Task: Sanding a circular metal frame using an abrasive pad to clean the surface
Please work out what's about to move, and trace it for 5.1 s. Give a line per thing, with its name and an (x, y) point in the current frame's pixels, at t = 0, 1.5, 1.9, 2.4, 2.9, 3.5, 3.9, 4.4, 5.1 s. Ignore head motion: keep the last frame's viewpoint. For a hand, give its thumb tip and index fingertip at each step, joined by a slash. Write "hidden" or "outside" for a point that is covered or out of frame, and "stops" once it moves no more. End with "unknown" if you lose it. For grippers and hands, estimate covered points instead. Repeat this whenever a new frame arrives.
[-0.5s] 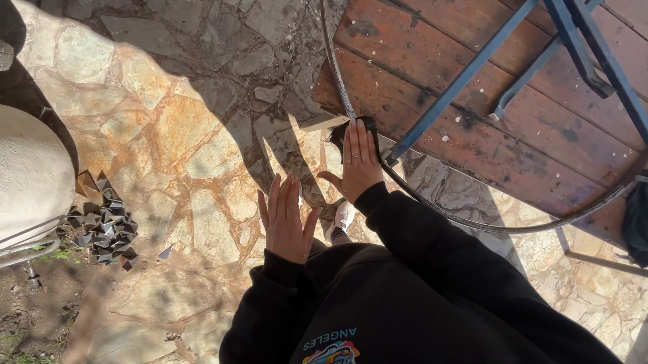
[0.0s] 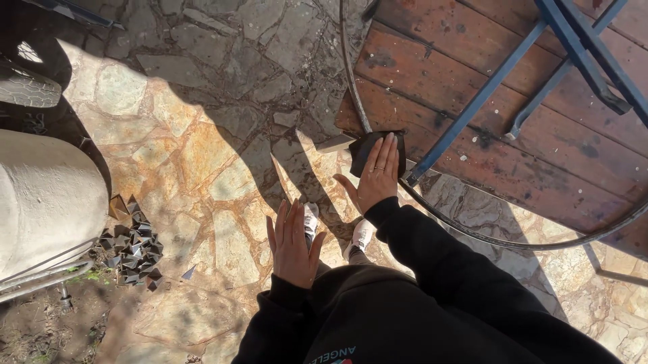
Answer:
black abrasive pad: (377, 154) (378, 158) (378, 156) (376, 158) (372, 156) (353, 113) (340, 99) (340, 89) outside
left hand: (327, 233)/(303, 206) (290, 221)/(269, 192) (306, 223)/(283, 193) (327, 230)/(304, 201) (304, 247)/(274, 224) (257, 251)/(229, 232) (248, 237)/(222, 219) (249, 232)/(225, 214) (247, 229)/(223, 210)
right hand: (331, 180)/(379, 141) (341, 191)/(367, 148) (346, 194)/(364, 150) (342, 189)/(368, 148) (340, 195)/(366, 144) (330, 148)/(352, 98) (320, 132)/(343, 82) (321, 124)/(340, 72) (302, 15)/outside

